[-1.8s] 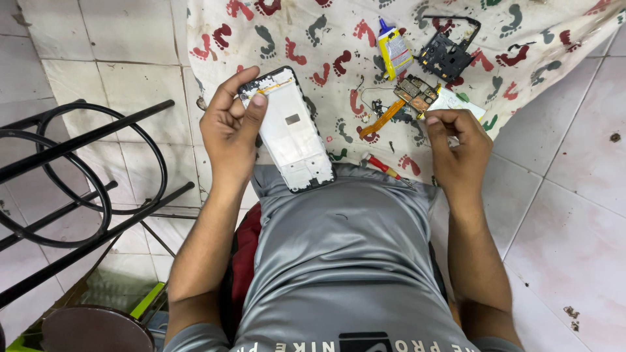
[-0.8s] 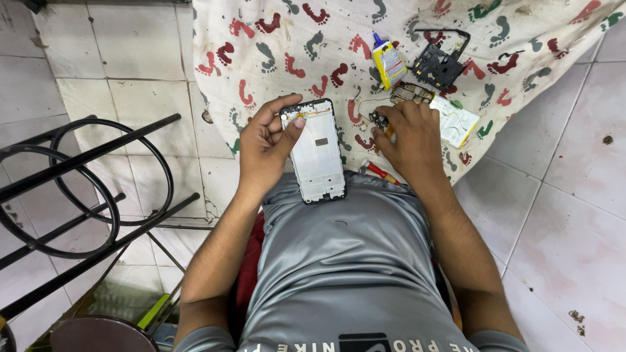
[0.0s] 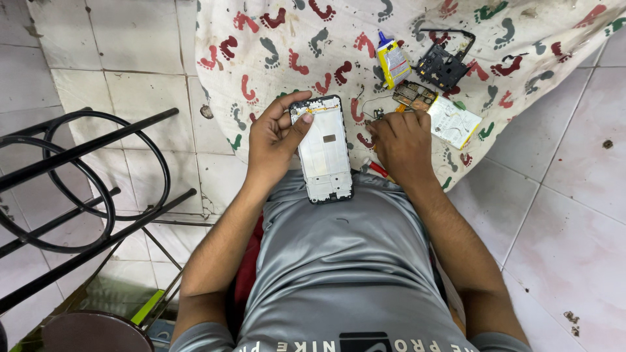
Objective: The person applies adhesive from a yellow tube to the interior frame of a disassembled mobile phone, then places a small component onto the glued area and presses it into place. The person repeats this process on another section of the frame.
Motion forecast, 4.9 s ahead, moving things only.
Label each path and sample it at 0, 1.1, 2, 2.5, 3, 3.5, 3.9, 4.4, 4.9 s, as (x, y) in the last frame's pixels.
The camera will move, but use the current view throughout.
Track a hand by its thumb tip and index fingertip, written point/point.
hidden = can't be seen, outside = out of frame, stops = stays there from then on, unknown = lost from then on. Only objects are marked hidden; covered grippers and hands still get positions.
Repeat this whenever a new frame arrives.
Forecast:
phone frame with silver interior: (323, 150) (324, 149) (323, 149) (325, 148) (319, 133) (313, 130) (307, 132) (284, 117) (286, 115)
white phone battery with yellow edges: (454, 122) (454, 122) (454, 122) (454, 122) (432, 122) (440, 127) (445, 129) (431, 145) (431, 145)
left hand: (310, 117)/(309, 94) (314, 114)/(314, 91) (310, 116)/(311, 95) (311, 123)/(308, 96) (320, 170)/(343, 126) (290, 136)/(338, 107) (256, 114)/(332, 98) (234, 107)/(300, 84) (236, 105)/(306, 82)
right hand: (371, 130)/(376, 126) (365, 131)/(370, 125) (379, 133)/(383, 127) (393, 115)/(393, 106) (448, 117)/(456, 94) (436, 145)/(457, 110) (436, 145)/(458, 108) (415, 147)/(419, 135) (394, 86)/(378, 73)

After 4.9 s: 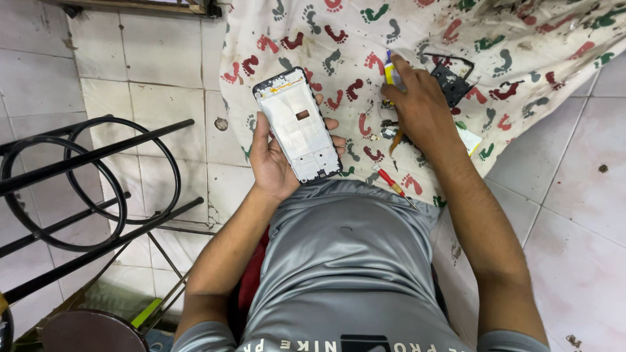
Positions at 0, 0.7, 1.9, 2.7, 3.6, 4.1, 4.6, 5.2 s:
phone frame with silver interior: (298, 125) (316, 104) (313, 121) (327, 145) (325, 142) (307, 123) (305, 128) (305, 129)
yellow glue tube with blue nozzle: (391, 73) (456, 150) (422, 193) (423, 201) (420, 201) (384, 217) (369, 214) (366, 219)
left hand: (254, 114)/(317, 96) (267, 98)/(339, 73) (313, 126)/(344, 93) (349, 163)/(354, 125) (347, 159)/(354, 127) (255, 133)/(338, 83) (241, 144)/(347, 91) (240, 144)/(349, 95)
right hand: (396, 103)/(382, 91) (445, 146)/(458, 132) (410, 193)/(427, 173) (415, 201)/(426, 183) (411, 199)/(421, 184) (376, 207)/(384, 196) (359, 209)/(364, 195) (362, 213)/(362, 200)

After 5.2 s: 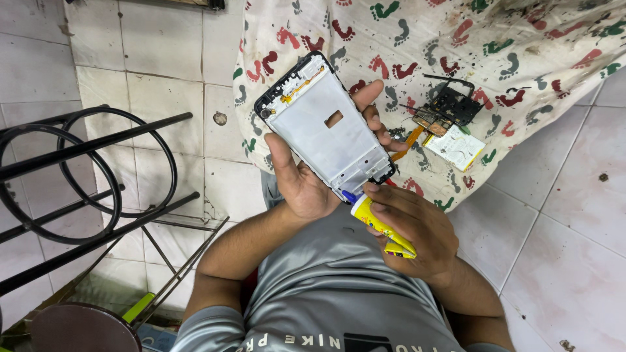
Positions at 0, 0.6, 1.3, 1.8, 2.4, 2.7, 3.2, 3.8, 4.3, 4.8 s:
phone frame with silver interior: (325, 127) (332, 128) (327, 125) (323, 124) (314, 125) (316, 124) (315, 122) (310, 119) (310, 118) (314, 112)
yellow glue tube with blue nozzle: (380, 223) (395, 234) (373, 225) (370, 213) (378, 222) (373, 208) (372, 203) (365, 204) (368, 205) (419, 208)
left hand: (257, 139)/(371, 95) (260, 123)/(378, 97) (257, 130)/(375, 98) (264, 146)/(362, 93) (286, 156)/(328, 93) (293, 161)/(327, 90) (296, 155)/(323, 92) (291, 149)/(315, 89) (288, 147)/(316, 83) (266, 135)/(332, 71)
right hand: (374, 216)/(379, 203) (389, 225)/(399, 214) (368, 217)/(373, 207) (367, 210)/(371, 198) (370, 214)/(384, 211) (365, 200)/(376, 195) (365, 203)/(374, 190) (358, 199)/(365, 193) (358, 198)/(365, 192) (408, 209)/(432, 198)

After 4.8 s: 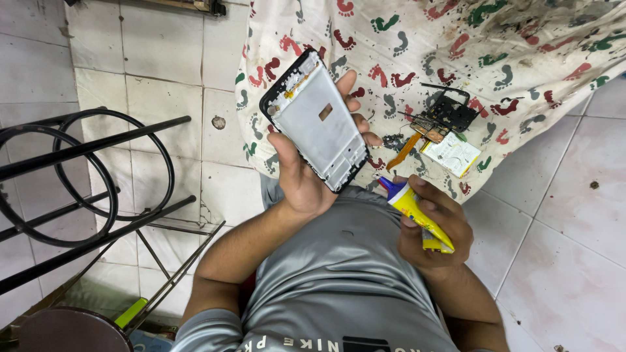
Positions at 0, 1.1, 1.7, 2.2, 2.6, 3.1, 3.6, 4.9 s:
phone frame with silver interior: (315, 119) (302, 114) (311, 113) (311, 114) (304, 114) (305, 112) (304, 115) (376, 183)
yellow glue tube with blue nozzle: (418, 214) hidden (425, 154) stops
tiny phone component: hidden hidden hidden hidden hidden hidden (366, 131) (399, 165)
left hand: (268, 142)/(332, 79) (250, 111)/(310, 77) (256, 106)/(319, 78) (257, 107)/(321, 77) (251, 108)/(316, 80) (257, 106)/(309, 74) (247, 123)/(301, 77) (371, 162)/(368, 115)
right hand: (406, 214)/(429, 204) (376, 153)/(376, 145) (387, 161)/(393, 154) (372, 162)/(367, 152) (429, 131)/(431, 124) (382, 128)/(380, 119) (369, 120)/(373, 118) (403, 167)/(404, 158)

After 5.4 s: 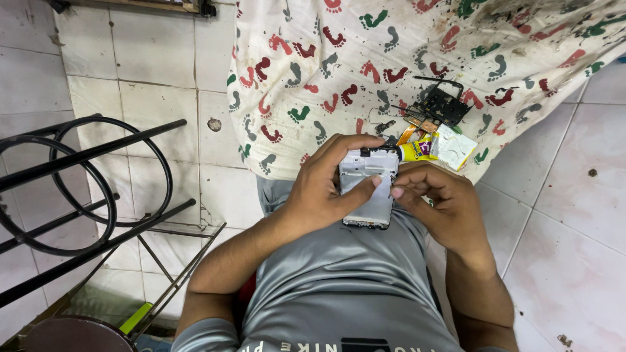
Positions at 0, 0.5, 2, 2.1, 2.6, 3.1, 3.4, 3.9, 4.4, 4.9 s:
left hand: (374, 181)/(378, 139) (383, 190)/(382, 152) (385, 183)/(374, 153) (385, 185)/(375, 153) (386, 186)/(376, 156) (384, 183)/(374, 152) (383, 182)/(375, 151) (384, 185)/(376, 154) (386, 187)/(378, 156) (389, 189)/(381, 156)

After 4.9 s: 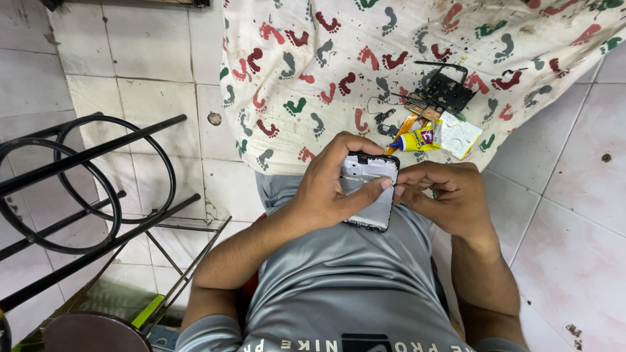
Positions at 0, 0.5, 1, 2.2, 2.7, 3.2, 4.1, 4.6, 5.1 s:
phone frame with silver interior: (370, 191) (369, 182) (332, 181) (319, 132) (318, 132) (318, 130) (323, 121) (330, 121) (330, 124)
yellow glue tube with blue nozzle: (417, 141) (417, 141) (417, 141) (426, 140) (417, 156) (429, 121) (407, 69) stops
black plastic phone inner cover: (448, 91) (448, 91) (448, 91) (474, 71) (463, 84) stops
left hand: (385, 183)/(375, 150) (373, 172)/(373, 133) (303, 189)/(324, 155) (307, 166)/(318, 123) (308, 165)/(318, 118) (307, 163)/(317, 114) (320, 154)/(320, 107) (325, 156)/(325, 108) (325, 158)/(325, 109)
right hand: (404, 191)/(398, 180) (402, 186)/(396, 164) (394, 165)/(397, 136) (430, 133)/(438, 95) (419, 165)/(421, 146) (427, 125)/(432, 105) (404, 138)/(407, 134) (402, 138)/(410, 132) (401, 146)/(406, 142)

